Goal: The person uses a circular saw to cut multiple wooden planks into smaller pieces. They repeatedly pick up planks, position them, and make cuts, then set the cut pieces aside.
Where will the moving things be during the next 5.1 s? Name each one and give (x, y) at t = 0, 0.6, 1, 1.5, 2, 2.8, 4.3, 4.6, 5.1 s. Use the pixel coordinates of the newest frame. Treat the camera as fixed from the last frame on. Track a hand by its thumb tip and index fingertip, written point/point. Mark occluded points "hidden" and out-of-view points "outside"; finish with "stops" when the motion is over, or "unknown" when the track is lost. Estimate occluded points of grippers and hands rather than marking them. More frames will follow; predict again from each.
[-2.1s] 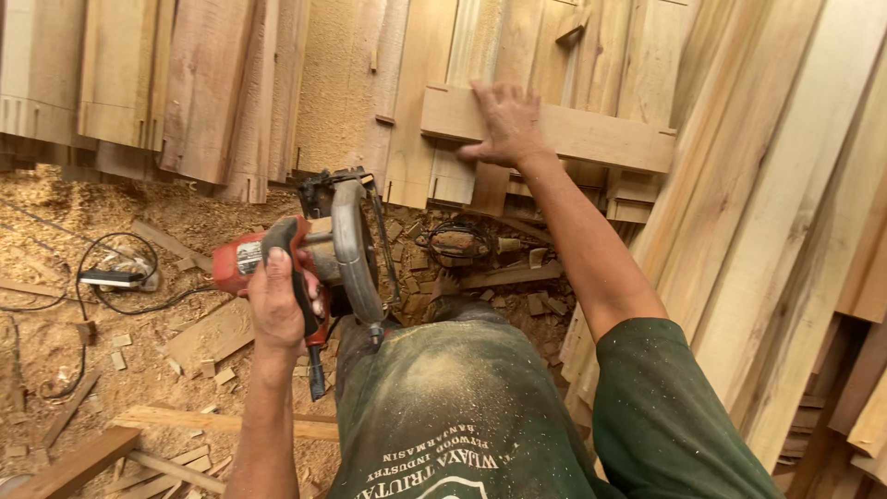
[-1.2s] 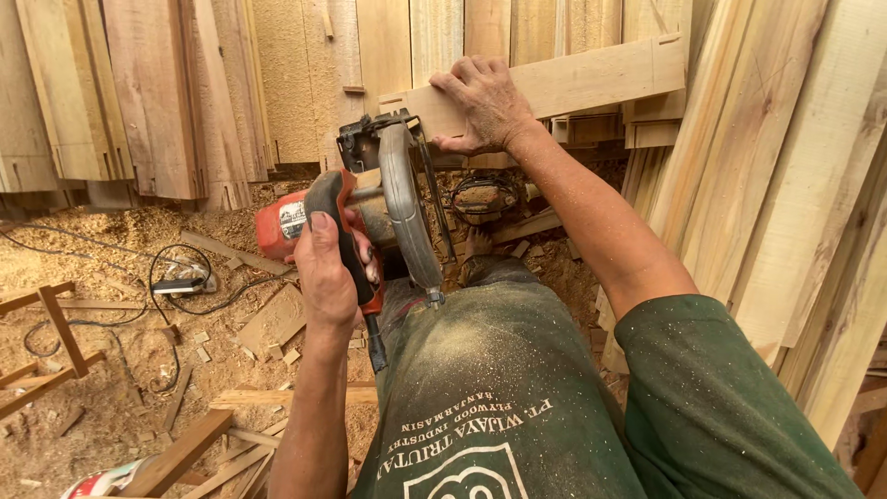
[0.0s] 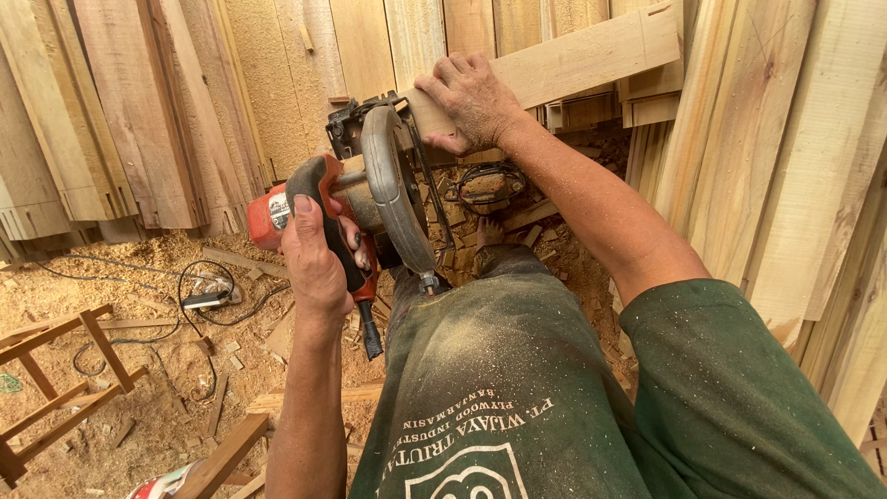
red and grey circular saw: (353, 205) (356, 202) (354, 199) (351, 192) (349, 185) (342, 163) (319, 96) (348, 196) (353, 197)
left hand: (299, 200)/(337, 210) (298, 196)/(339, 204) (295, 191)/(335, 202) (295, 186)/(334, 197) (289, 177)/(331, 189) (279, 154)/(323, 169) (244, 67)/(295, 98) (286, 183)/(326, 171) (291, 193)/(333, 201)

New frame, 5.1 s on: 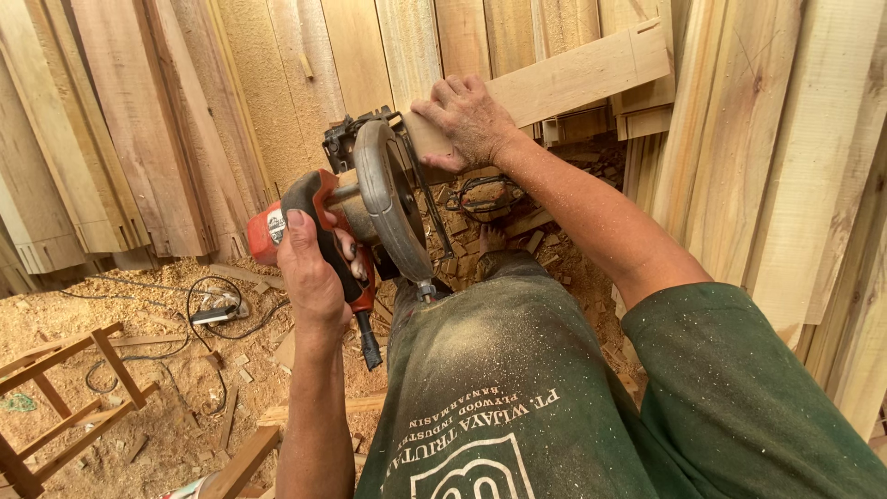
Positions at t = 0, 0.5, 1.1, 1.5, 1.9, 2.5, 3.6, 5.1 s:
red and grey circular saw: (351, 216) (334, 170) (299, 120) (313, 256) (328, 279) (324, 304) (364, 264) (379, 239)
left hand: (291, 215)/(333, 220) (269, 159)/(315, 171) (229, 84)/(284, 97) (245, 261)/(282, 239) (282, 281)/(321, 270) (280, 292)/(317, 279) (310, 264)/(352, 257) (326, 240)/(361, 244)
right hand: (426, 159)/(422, 103) (428, 157)/(422, 102) (431, 151)/(424, 99) (429, 145)/(419, 100) (421, 175)/(411, 146) (490, 96)/(522, 56) (443, 169)/(437, 106) (439, 173)/(433, 113)

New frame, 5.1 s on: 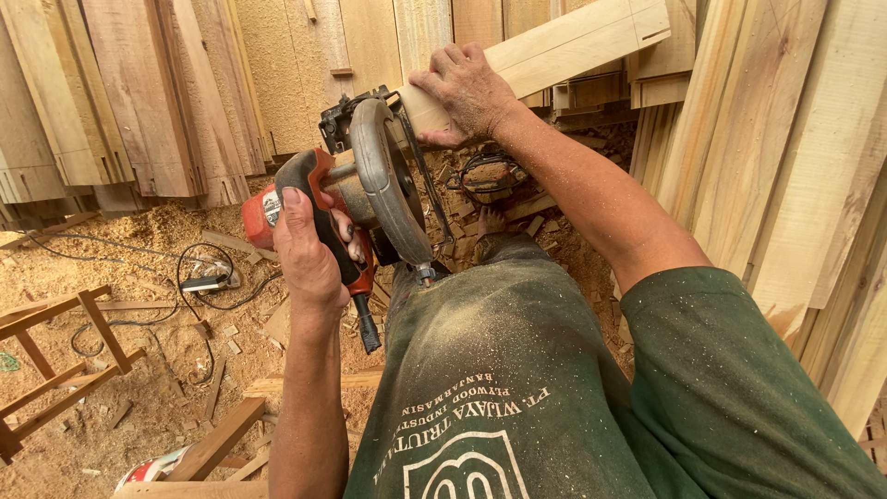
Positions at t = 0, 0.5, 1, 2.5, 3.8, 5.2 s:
red and grey circular saw: (346, 197) (342, 191) (339, 183) (326, 143) (333, 175) (324, 131)
left hand: (287, 194)/(328, 202) (282, 186)/(323, 197) (278, 178)/(322, 188) (257, 135)/(304, 141) (260, 165)/(303, 161) (247, 117)/(297, 120)

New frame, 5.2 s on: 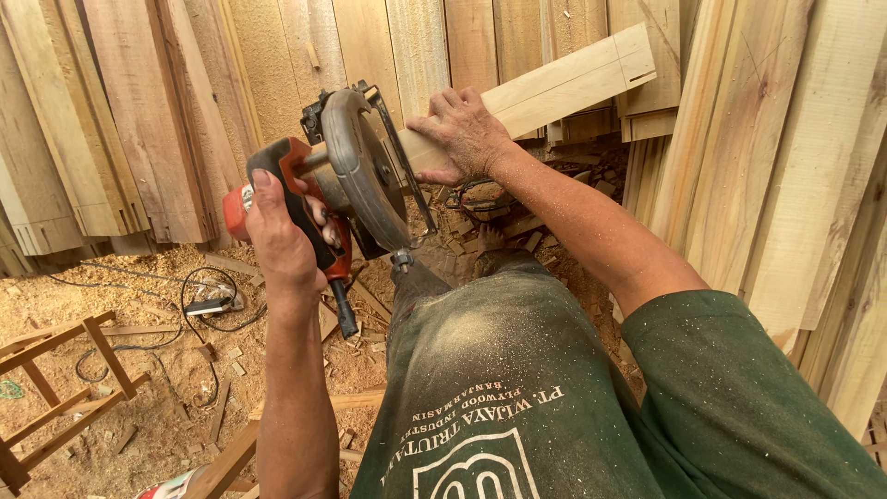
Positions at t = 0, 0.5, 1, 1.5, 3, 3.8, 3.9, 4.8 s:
red and grey circular saw: (326, 183) (297, 155) (314, 286) (316, 298) (331, 297) (381, 245) (386, 237) (385, 227)
short notched wooden plank: (514, 107) (515, 108) (501, 113) (506, 116) (531, 113) (539, 115) stops
left hand: (255, 175)/(300, 172) (221, 133)/(278, 146) (252, 291)/(287, 262) (276, 298)/(315, 288) (286, 296)/(320, 281) (327, 244)/(361, 227) (331, 237)/(371, 236) (336, 225)/(368, 236)
right hand: (420, 180)/(414, 122) (423, 173)/(418, 118) (423, 168)/(417, 117) (404, 145)/(397, 138) (454, 163)/(458, 96) (445, 167)/(453, 107) stops

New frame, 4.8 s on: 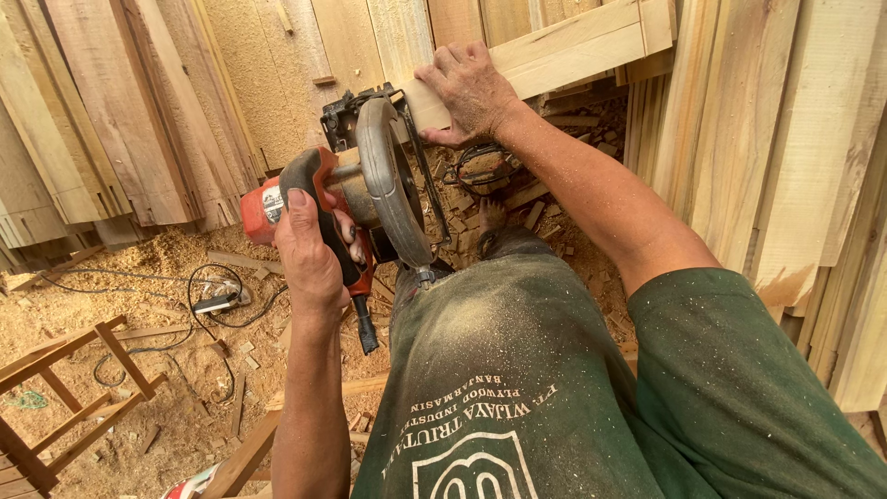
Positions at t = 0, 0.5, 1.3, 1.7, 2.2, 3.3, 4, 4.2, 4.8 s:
red and grey circular saw: (351, 193) (349, 187) (344, 178) (342, 170) (340, 160) (336, 150) (329, 125) (325, 111) (302, 54)
left hand: (295, 193)/(334, 204) (290, 187)/(330, 197) (284, 177)/(327, 188) (280, 168)/(324, 180) (279, 159)/(322, 172) (275, 149)/(320, 159) (265, 117)/(313, 137) (259, 102)/(308, 122) (220, 24)/(278, 60)

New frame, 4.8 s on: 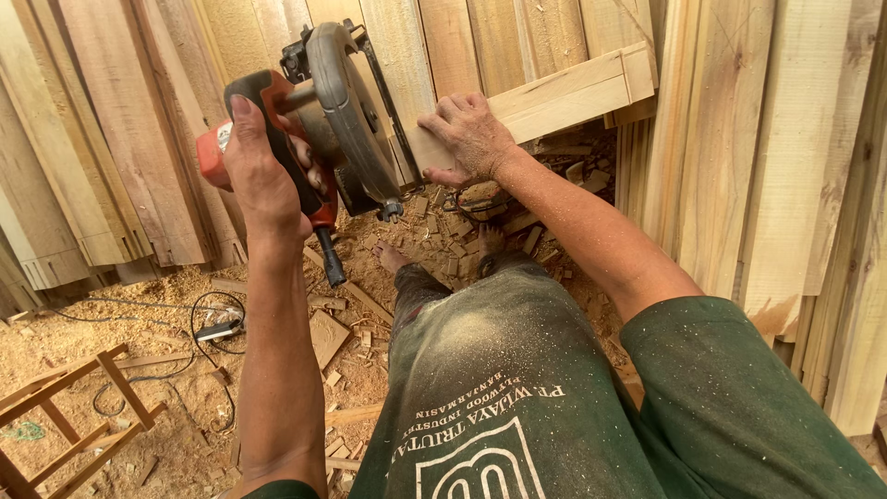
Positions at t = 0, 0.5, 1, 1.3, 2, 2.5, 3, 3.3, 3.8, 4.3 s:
red and grey circular saw: (305, 122) (342, 239) (358, 247) (350, 230) (298, 147) (302, 290) (299, 326) (305, 325) (327, 310) (373, 273)
short notched wooden plank: (513, 116) (519, 115) (519, 117) (519, 118) (519, 113) (504, 119) (506, 125) (530, 125) (519, 108) (529, 101)
left hand: (232, 103)/(283, 127) (280, 242)/(314, 224) (301, 253)/(341, 255) (290, 230)/(331, 236) (230, 120)/(285, 134) (243, 291)/(287, 269) (256, 330)/(295, 299) (261, 332)/(298, 296) (283, 319)/(323, 300) (322, 273)/(365, 266)
right hand: (424, 175)/(427, 120) (424, 182)/(425, 121) (424, 183)/(426, 122) (425, 184)/(426, 122) (427, 178)/(428, 119) (423, 153)/(411, 118) (473, 183)/(446, 131) (516, 148)/(491, 113) (452, 130)/(478, 80) (442, 166)/(439, 101)

